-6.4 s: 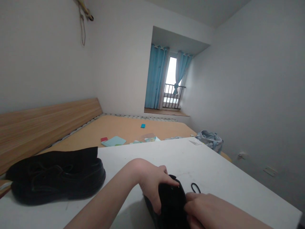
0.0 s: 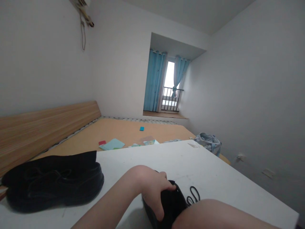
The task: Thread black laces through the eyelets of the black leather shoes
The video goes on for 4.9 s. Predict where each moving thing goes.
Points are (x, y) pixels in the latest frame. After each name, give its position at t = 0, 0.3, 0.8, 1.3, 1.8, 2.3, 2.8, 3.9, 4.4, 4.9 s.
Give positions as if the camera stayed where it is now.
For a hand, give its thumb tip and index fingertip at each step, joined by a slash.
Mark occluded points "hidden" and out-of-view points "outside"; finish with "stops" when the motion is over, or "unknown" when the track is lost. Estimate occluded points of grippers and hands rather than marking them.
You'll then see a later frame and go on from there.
black leather shoe: (169, 205) (178, 209) (160, 186) (181, 207) (167, 201) stops
black shoelace: (193, 196) (193, 196) (186, 186) (179, 160) (179, 164) (169, 148) (167, 148) (160, 164) (160, 157) (161, 167)
left hand: (159, 225)/(177, 191) (177, 228)/(171, 203) (179, 224)/(180, 223) (180, 209)/(172, 217) (167, 159)/(165, 164) (150, 137)/(152, 139) (143, 137)/(145, 136) (173, 157)/(176, 156) (161, 141)/(157, 147) (157, 135)/(153, 138)

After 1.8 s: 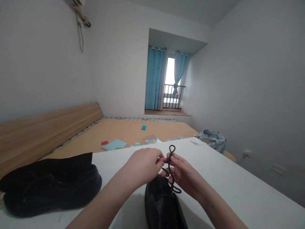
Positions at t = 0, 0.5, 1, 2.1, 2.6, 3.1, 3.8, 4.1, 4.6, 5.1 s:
black shoelace: (171, 170) (163, 150) (161, 149) (151, 170) (154, 160) (152, 173) (192, 197) (194, 199) (193, 200) (194, 202)
left hand: (164, 161)/(163, 166) (145, 138)/(148, 139) (138, 137)/(141, 136) (169, 159)/(173, 158) (157, 141)/(152, 148) (152, 135)/(148, 139) (171, 197)/(171, 198) (171, 198)/(171, 198) (172, 195)/(168, 200) (179, 202)/(171, 203)
right hand: (170, 156)/(165, 158) (175, 155)/(172, 155) (182, 151)/(182, 152) (179, 150)/(174, 150) (188, 148)/(186, 154) (181, 150)/(179, 154) (179, 196)/(183, 197) (181, 201)/(181, 201) (182, 203)/(181, 202) (186, 205)/(182, 205)

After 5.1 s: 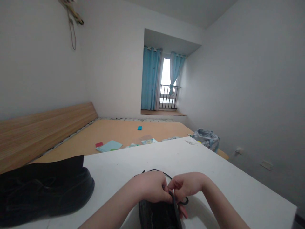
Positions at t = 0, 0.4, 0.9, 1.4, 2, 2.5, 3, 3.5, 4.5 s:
black shoelace: (184, 201) (184, 201) (184, 198) (184, 198) (183, 199) (182, 202) (169, 191) (131, 188) (129, 190)
left hand: (171, 202)/(164, 203) (171, 202)/(164, 203) (174, 204)/(163, 204) (175, 204)/(163, 202) (175, 200)/(165, 204) (170, 200)/(165, 201) (164, 172)/(162, 177) (154, 155)/(155, 163) (149, 171)/(146, 178)
right hand: (179, 204)/(175, 204) (179, 207)/(176, 207) (175, 202)/(175, 203) (176, 201)/(175, 202) (174, 202)/(175, 203) (175, 202)/(173, 201) (165, 173)/(166, 183) (153, 183)/(151, 182) (154, 172)/(155, 179)

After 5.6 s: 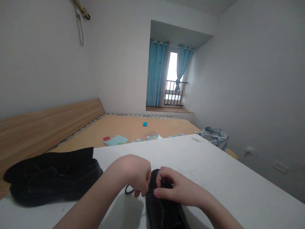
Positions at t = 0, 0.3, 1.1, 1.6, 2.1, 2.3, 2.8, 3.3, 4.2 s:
black shoelace: (129, 190) (128, 190) (131, 192) (158, 185) (172, 176) (172, 175) (168, 171) (170, 173) (172, 170)
left hand: (142, 192)/(141, 198) (142, 194)/(140, 198) (144, 198)/(142, 196) (149, 198)/(145, 200) (170, 159)/(171, 169) (172, 158)/(175, 162) (169, 150)/(173, 151) (176, 152)/(177, 154) (176, 151)/(176, 153)
right hand: (155, 195)/(158, 191) (161, 197)/(159, 190) (160, 195)/(158, 190) (165, 200)/(159, 195) (172, 155)/(173, 163) (173, 153)/(173, 159) (175, 151)/(173, 151) (173, 153)/(172, 160) (174, 154)/(168, 167)

